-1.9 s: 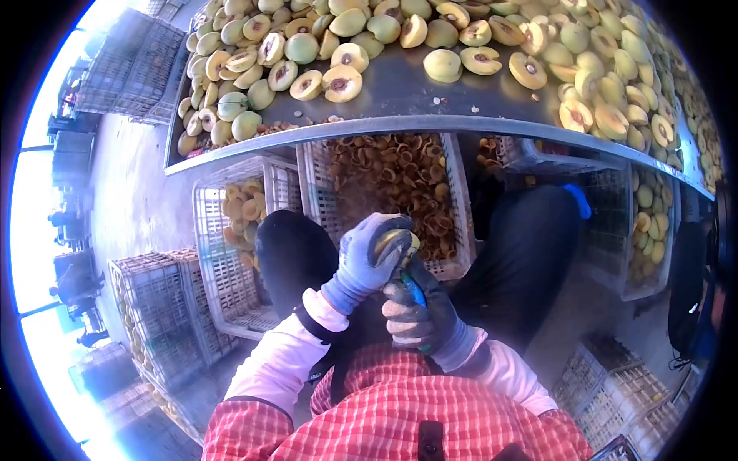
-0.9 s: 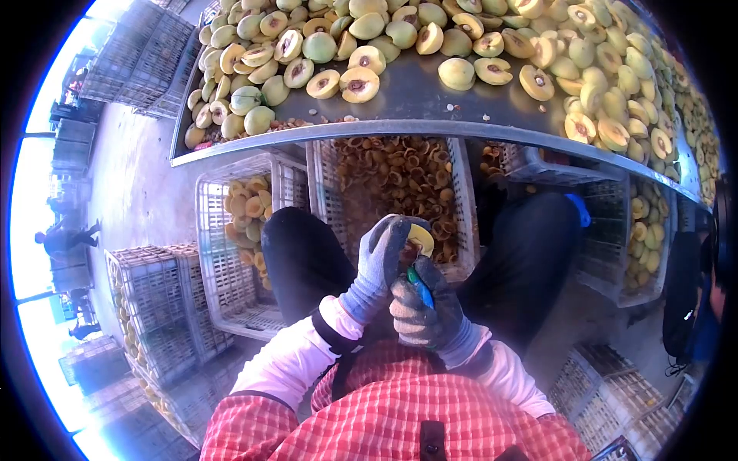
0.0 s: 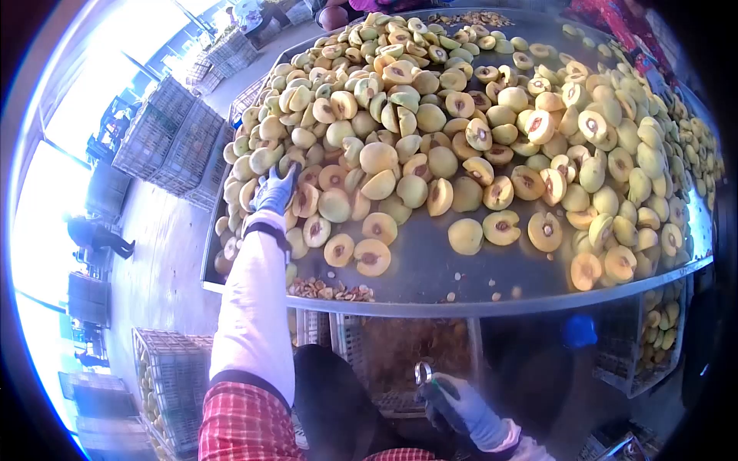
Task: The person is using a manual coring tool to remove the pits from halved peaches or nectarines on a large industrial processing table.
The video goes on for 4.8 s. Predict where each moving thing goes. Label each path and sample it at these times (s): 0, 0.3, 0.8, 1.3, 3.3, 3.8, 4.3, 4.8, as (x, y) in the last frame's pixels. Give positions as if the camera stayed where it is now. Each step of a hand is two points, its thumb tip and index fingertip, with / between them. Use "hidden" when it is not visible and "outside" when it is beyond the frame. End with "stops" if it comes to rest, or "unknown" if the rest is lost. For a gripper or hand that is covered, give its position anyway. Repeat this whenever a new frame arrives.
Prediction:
coring tool with blue-green handle: (428, 386) (417, 389) (438, 379) (418, 415) (418, 428) (421, 401) (437, 396) (423, 424)
yellow peach half: hidden hidden (374, 297) (408, 405) (279, 367) hidden hidden hidden
yellow peach half: hidden hidden hidden (357, 280) (357, 280) (370, 269) (411, 394) (413, 407)
left hand: (292, 172)/(275, 164) (335, 183)/(337, 179) (387, 295)/(385, 264) (396, 397)/(412, 377) (285, 365)/(273, 352) (380, 275)/(367, 252) (393, 385)/(415, 374) (414, 403)/(419, 392)
right hand: (430, 385)/(424, 397) (410, 395)/(406, 397) (433, 390)/(421, 390) (406, 428)/(403, 418) (428, 417)/(403, 437) (429, 402)/(408, 413) (417, 409)/(425, 394) (411, 432)/(418, 422)

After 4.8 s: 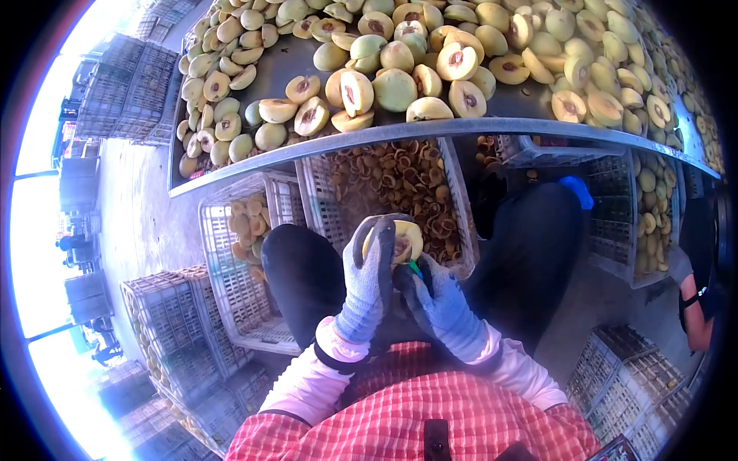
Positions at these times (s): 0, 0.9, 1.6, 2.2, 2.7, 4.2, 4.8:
coring tool with blue-green handle: (413, 266) (400, 264) (412, 245) (419, 263) (429, 262) (410, 248) (423, 240)
yellow peach half: (311, 116) (311, 116) (396, 219) (401, 238) (419, 235) hidden hidden
yellow-green peach half: (271, 136) (271, 136) (271, 136) (271, 136) (271, 136) (270, 132) (358, 105)
left hand: (394, 229)/(400, 222) (274, 164)/(254, 156) (384, 205)/(393, 191) (399, 228)/(403, 210) (432, 234)/(438, 211) (284, 134)/(257, 121) (312, 139)/(296, 117)
right hand: (398, 277)/(406, 267) (411, 255)/(397, 292) (398, 256)/(404, 242) (409, 275)/(411, 259) (429, 269)/(410, 298) (415, 246)/(399, 275) (422, 247)/(410, 263)

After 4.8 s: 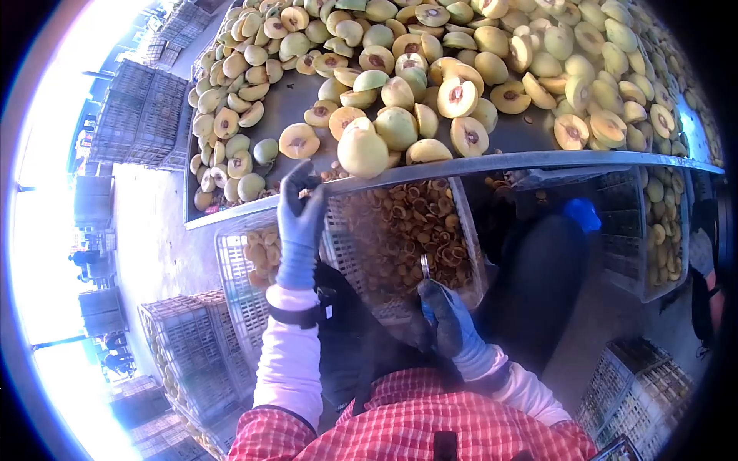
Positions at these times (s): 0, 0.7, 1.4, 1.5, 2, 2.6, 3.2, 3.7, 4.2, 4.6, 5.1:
coring tool with blue-green handle: (427, 281) (438, 259) (428, 297) (429, 297) (432, 297) (439, 310) (411, 295) (418, 280) (426, 295) (430, 297) (433, 294)
yellow-green peach half: (362, 149) (414, 235) (404, 277) (405, 278) (418, 281) (392, 295) hidden hidden hidden hidden hidden
yellow peach half: (299, 141) (299, 141) (299, 141) (299, 141) (299, 141) (299, 141) (292, 133) (392, 256) (407, 279) (413, 280) (416, 278)
left hand: (319, 185)/(303, 162) (408, 247)/(410, 196) (393, 282)/(391, 262) (398, 282)/(392, 263) (421, 266)/(425, 246) (355, 278)/(381, 262) (302, 131)/(283, 124) (383, 253)/(383, 227) (406, 270)/(403, 250) (407, 270)/(404, 251) (419, 269)/(409, 251)
right hand: (425, 289)/(415, 303) (434, 269)/(417, 277) (421, 308)/(424, 291) (421, 309)/(424, 292) (430, 304)/(412, 319) (448, 296)/(434, 334) (416, 289)/(410, 325) (406, 289)/(410, 279) (418, 303)/(416, 296) (421, 310)/(422, 297) (420, 306)/(413, 309)

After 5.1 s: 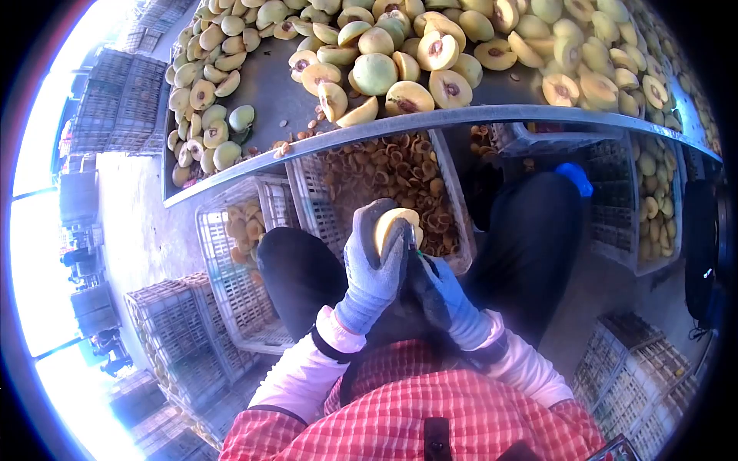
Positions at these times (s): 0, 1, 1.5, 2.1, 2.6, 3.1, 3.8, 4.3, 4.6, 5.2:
coring tool with blue-green handle: (419, 254) (421, 262) (430, 243) (415, 264) (419, 261) (427, 282) (391, 257) (444, 215) (454, 227) (423, 256)
yellow peach half: (398, 232) (402, 242) (378, 256) (391, 239) (406, 242) (414, 244) hidden hidden hidden hidden
yellow peach half: (332, 100) (332, 100) (332, 100) (332, 100) (332, 100) (332, 100) (332, 100) (400, 180) (409, 233) (402, 232)
left hand: (401, 224)/(390, 205) (404, 227)/(404, 216) (376, 235)/(379, 227) (376, 235)/(383, 215) (410, 222)/(414, 211) (389, 220)/(418, 213) (306, 120)/(279, 110) (392, 205)/(394, 159) (397, 241)/(390, 190) (395, 236)/(388, 209)
right hand: (404, 266)/(397, 271) (407, 274)/(397, 278) (412, 254)/(420, 238) (404, 277)/(404, 263) (409, 278)/(406, 274) (442, 261)/(431, 303) (401, 260)/(386, 289) (454, 209)/(417, 219) (430, 242)/(418, 220) (415, 269)/(416, 257)

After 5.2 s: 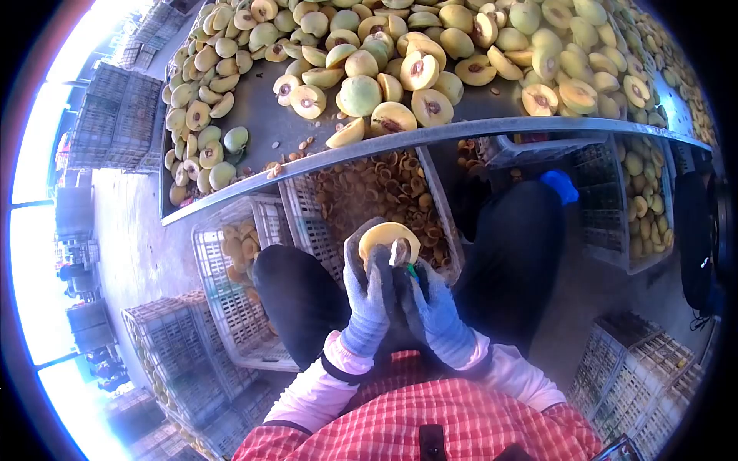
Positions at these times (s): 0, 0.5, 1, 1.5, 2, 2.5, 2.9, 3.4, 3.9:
coring tool with blue-green handle: (409, 267) (406, 280) (402, 292) (396, 272) (389, 260) (425, 225) (436, 227) (395, 275) (401, 281)
yellow peach half: (389, 245) (394, 244) (397, 260) (333, 268) hidden hidden hidden hidden hidden
yellow peach half: (346, 133) (346, 133) (346, 133) (346, 133) (346, 133) (347, 139) (399, 239) (381, 253) (391, 261)
left hand: (381, 250)/(375, 224) (400, 236)/(406, 218) (374, 239)/(400, 232) (295, 252)/(328, 236) (279, 194)/(263, 185) (347, 152)/(332, 133) (381, 246)/(374, 207) (355, 239)/(369, 230) (381, 256)/(383, 233)
right hand: (402, 280)/(403, 269) (410, 270)/(394, 300) (410, 274)/(400, 312) (406, 270)/(393, 298) (394, 263)/(382, 286) (423, 235)/(403, 251) (422, 235)/(406, 230) (388, 284)/(394, 268) (395, 290)/(394, 280)

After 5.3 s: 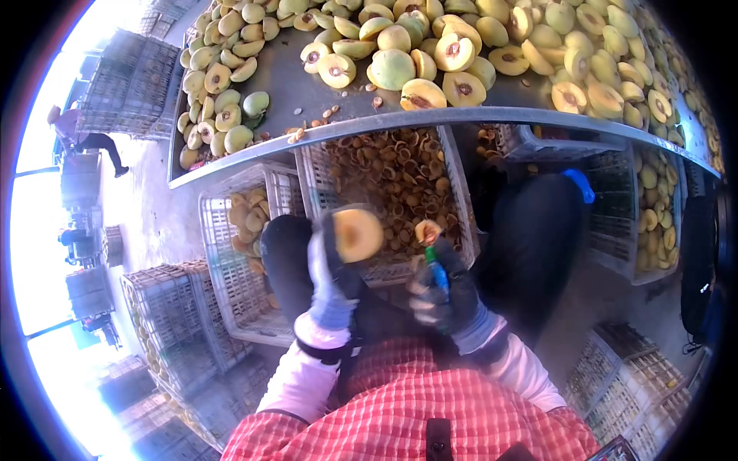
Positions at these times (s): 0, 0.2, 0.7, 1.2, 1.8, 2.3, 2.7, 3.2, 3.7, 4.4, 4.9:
coring tool with blue-green handle: (432, 257) (417, 256) (429, 223) (463, 208) (426, 239) (400, 249) (401, 257) (416, 258) (416, 270) (392, 248) (420, 234)
yellow peach half: (355, 234) (249, 221) (257, 213) (257, 213) (257, 213) (257, 213) (257, 213) (257, 213) (257, 213) hidden hidden
yellow peach half: (423, 96) (423, 96) (434, 94) (419, 163) (408, 226) (370, 230) (380, 233) (397, 232) (407, 230) hidden hidden
large pale green peach half: (392, 69) (392, 69) (392, 69) (392, 69) (392, 69) (392, 69) (392, 69) (392, 69) (392, 69) (392, 69) (354, 83)
left hand: (352, 235)/(322, 209) (246, 211)/(223, 208) (438, 100)/(428, 74) (414, 157)/(407, 147) (406, 232)/(400, 203) (359, 218)/(363, 208) (372, 224)/(375, 212) (397, 221)/(392, 206) (408, 217)/(416, 210) (316, 149)/(292, 120) (457, 94)/(461, 59)
right hand: (443, 242)/(428, 276) (427, 244)/(406, 278) (431, 227)/(412, 249) (447, 217)/(444, 209) (414, 246)/(423, 226) (402, 248)/(389, 272) (391, 267)/(396, 261) (405, 268)/(403, 261) (423, 253)/(413, 291) (397, 245)/(386, 271) (422, 224)/(404, 248)

